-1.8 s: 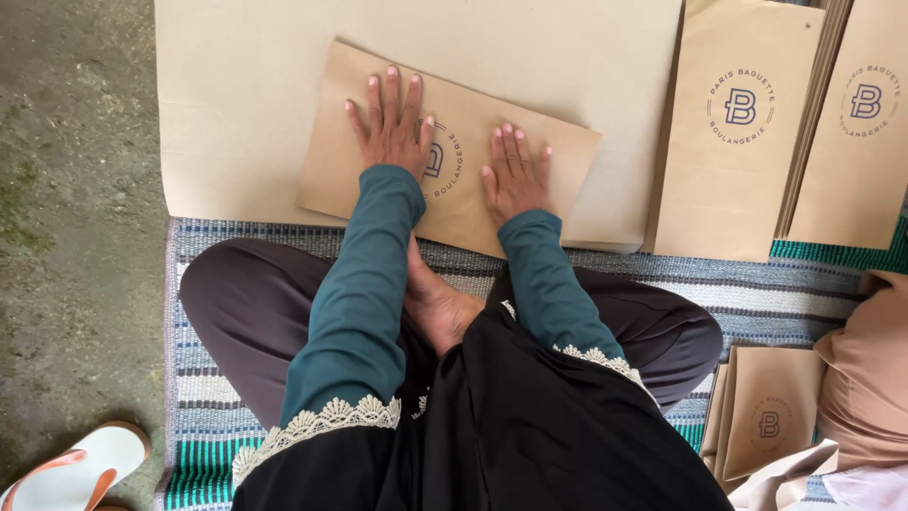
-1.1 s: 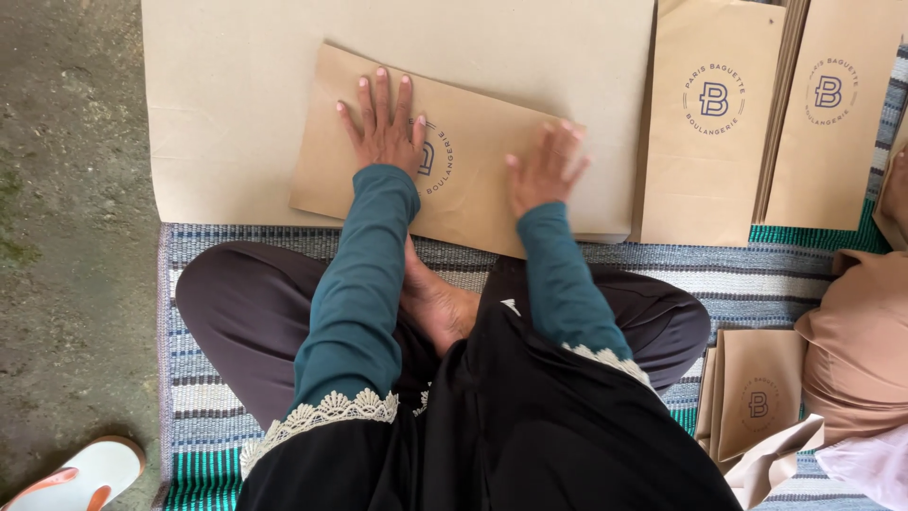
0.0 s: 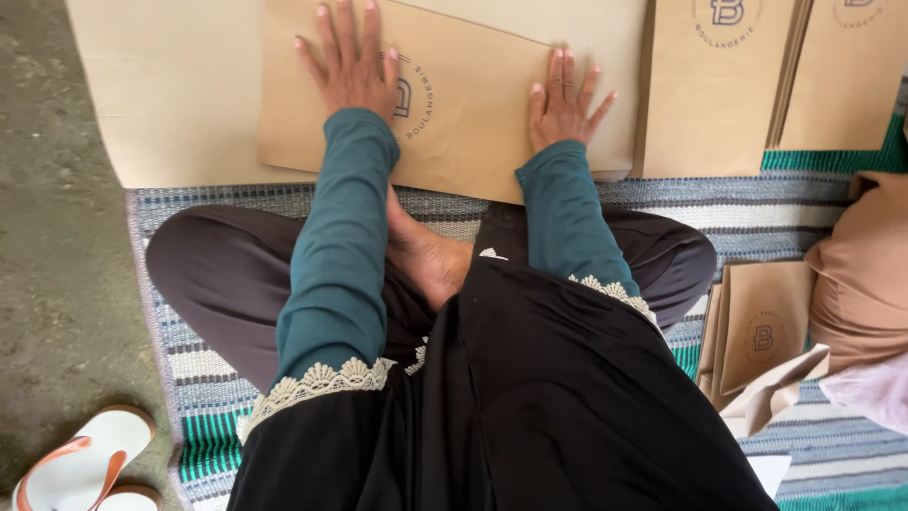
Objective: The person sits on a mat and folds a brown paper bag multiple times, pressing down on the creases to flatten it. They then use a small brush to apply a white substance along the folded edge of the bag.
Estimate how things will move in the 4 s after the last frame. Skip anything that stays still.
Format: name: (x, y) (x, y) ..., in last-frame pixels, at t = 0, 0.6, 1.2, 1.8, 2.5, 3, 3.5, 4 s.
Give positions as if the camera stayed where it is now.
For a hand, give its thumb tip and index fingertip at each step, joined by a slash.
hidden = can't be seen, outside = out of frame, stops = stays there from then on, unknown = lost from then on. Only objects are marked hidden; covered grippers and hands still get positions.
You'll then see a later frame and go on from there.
left hand: (392, 53)/(370, 4) (393, 53)/(371, 4) (388, 51)/(370, 2) (386, 36)/outside (403, 52)/(387, 1) (350, 20)/outside (302, 12)/outside (475, 128)/(467, 84)
right hand: (538, 86)/(560, 51) (455, 62)/(464, 19) (414, 71)/(418, 24) (413, 73)/(423, 22) (416, 68)/(424, 23) (425, 73)/(438, 28) (534, 69)/(553, 28) (541, 76)/(564, 40)

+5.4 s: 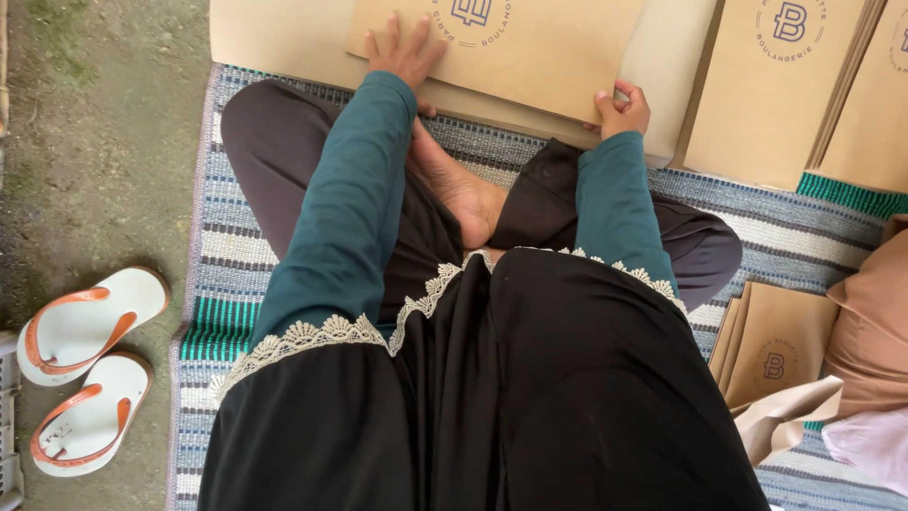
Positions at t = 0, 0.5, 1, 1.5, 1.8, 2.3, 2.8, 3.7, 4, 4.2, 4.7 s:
folded brown paper bag with logo: (494, 26) (494, 28) (496, 20) (463, 11) (460, 23) (457, 21) (459, 27) (462, 28) (462, 22) (461, 22) (467, 27)
left hand: (428, 116)/(444, 40) (432, 111)/(442, 51) (435, 103)/(442, 55) (513, 90)/(519, 61) (484, 36)/outside (460, 31)/outside (464, 24)/outside (466, 26)/outside (469, 22)/outside (480, 18)/outside outside
right hand: (600, 92)/(613, 82) (602, 91)/(614, 82) (603, 90)/(617, 81) (563, 105)/(584, 96) (552, 115)/(584, 78) outside (558, 29)/outside (568, 55)/(581, 25) (530, 50)/(562, 13) (492, 56)/(516, 13) (500, 56)/(527, 16)

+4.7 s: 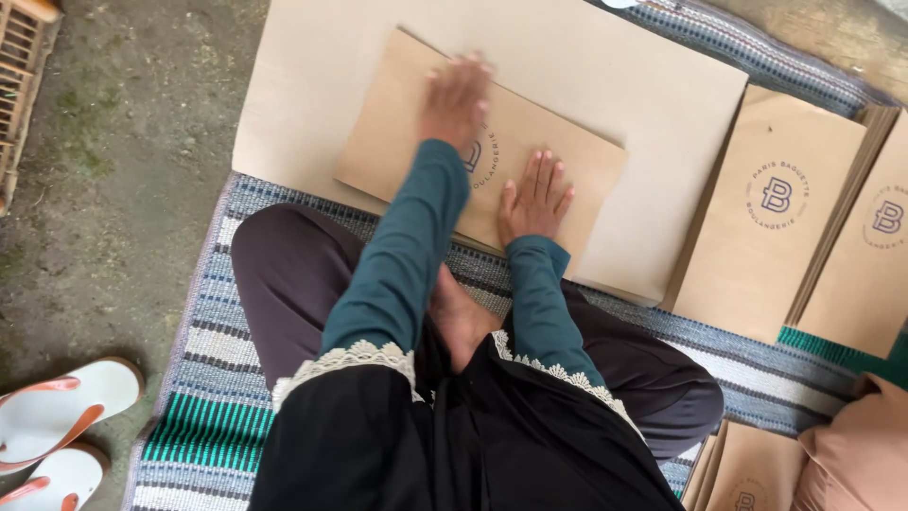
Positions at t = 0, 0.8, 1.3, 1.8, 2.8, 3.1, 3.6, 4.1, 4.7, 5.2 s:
folded brown paper bag with logo: (481, 153) (480, 155) (483, 155) (483, 182) (682, 179) (761, 199) (756, 212) (764, 200) (775, 210) (775, 210)
left hand: (479, 105)/(488, 66) (479, 180)/(481, 146) (425, 146)/(382, 107) (373, 150)/(368, 131) (625, 178)/(615, 151) (706, 167)/(696, 135) (706, 200)/(702, 156) (739, 209)/(717, 160) (666, 179)/(664, 143) (454, 168)/(447, 126)
right hand: (509, 184)/(539, 154) (511, 186)/(538, 155) (557, 236)/(596, 217) (583, 254)/(611, 249) (700, 318)/(719, 317) (740, 315)/(759, 322) (754, 290)/(786, 304) (767, 300)/(813, 318) (759, 299)/(823, 320) (650, 249)/(667, 235)

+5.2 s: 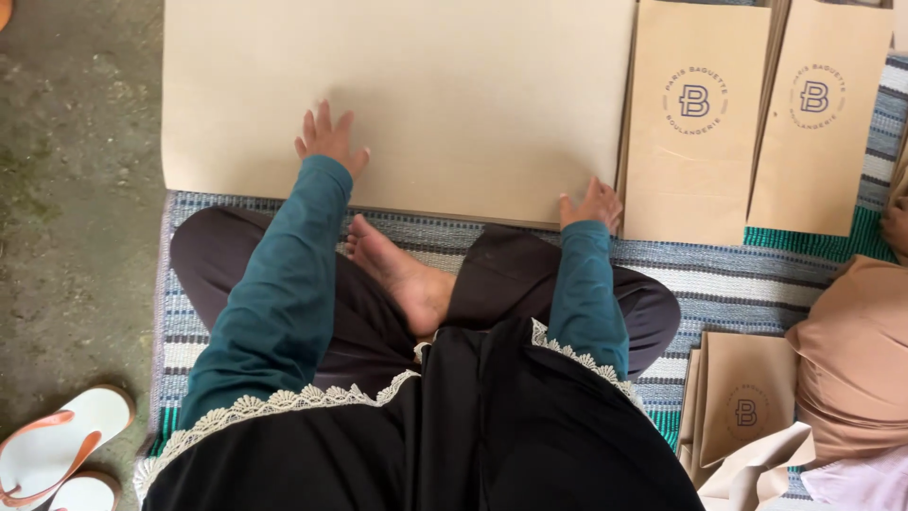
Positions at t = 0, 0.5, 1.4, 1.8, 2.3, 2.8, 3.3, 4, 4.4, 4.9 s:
large brown paper sheet with logo: (397, 85) (385, 88) (386, 91) (384, 89) (349, 85) (347, 66) (344, 67) stops
left hand: (366, 151)/(350, 113) (375, 194)/(370, 140) (373, 193)/(367, 140) (373, 193)/(368, 141) (379, 113)/(379, 101) (338, 74)/(328, 48) (317, 93)/(307, 72) (322, 104)/(310, 81) (323, 97)/(314, 71) (326, 100)/(316, 71)
right hand: (569, 186)/(582, 169) (569, 185)/(580, 172) (580, 179)/(585, 176) (580, 178)/(582, 177) (446, 187)/(443, 178) (330, 188)/(330, 179) (395, 71)/(425, 23) (408, 80)/(439, 30) (411, 76)/(447, 32) (412, 74)/(453, 32)

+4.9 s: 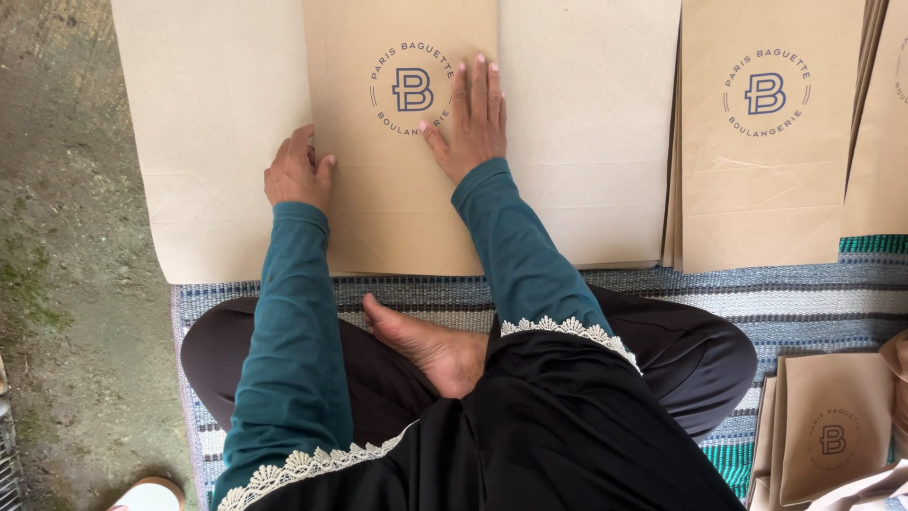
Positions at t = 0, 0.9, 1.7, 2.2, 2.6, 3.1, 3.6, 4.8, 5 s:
large brown paper sheet with logo: (340, 121) (343, 120) (336, 122) (337, 125) (337, 124) (333, 131) (334, 138) (340, 186) (337, 190)
left hand: (327, 160)/(311, 131) (359, 141)/(332, 94) (372, 133)/(348, 93) (381, 112)/(354, 63) (383, 113)/(355, 66) (394, 119)/(369, 72) (396, 117)/(369, 72) (417, 189)/(384, 141) (415, 190)/(384, 142)
right hand: (421, 119)/(463, 63) (421, 115)/(471, 61) (449, 62)/(478, 12) (451, 35)/outside (453, 22)/outside (486, 43)/(487, 2) (482, 125)/(486, 77) (475, 191)/(488, 143) (475, 217)/(489, 170)

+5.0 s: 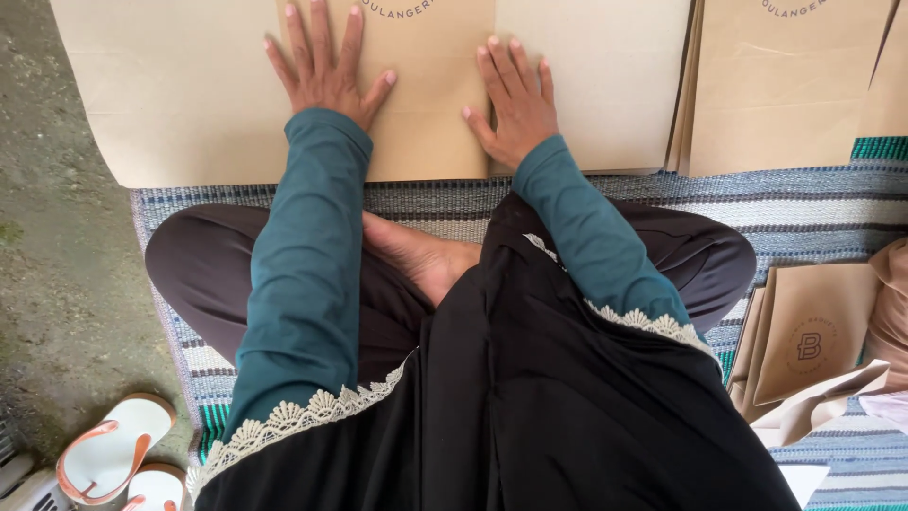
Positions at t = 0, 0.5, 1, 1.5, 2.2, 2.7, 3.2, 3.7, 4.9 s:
large brown paper sheet with logo: (305, 71) (308, 75) (306, 78) (301, 43) (303, 23) (300, 64) (299, 78) (296, 46) (294, 0)
right hand: (465, 109)/(480, 49) (461, 178)/(479, 123) (475, 215)/(480, 175) (458, 36)/outside outside (478, 83)/(482, 23) (482, 170)/(483, 120) (477, 11)/outside (489, 48)/(505, 26)

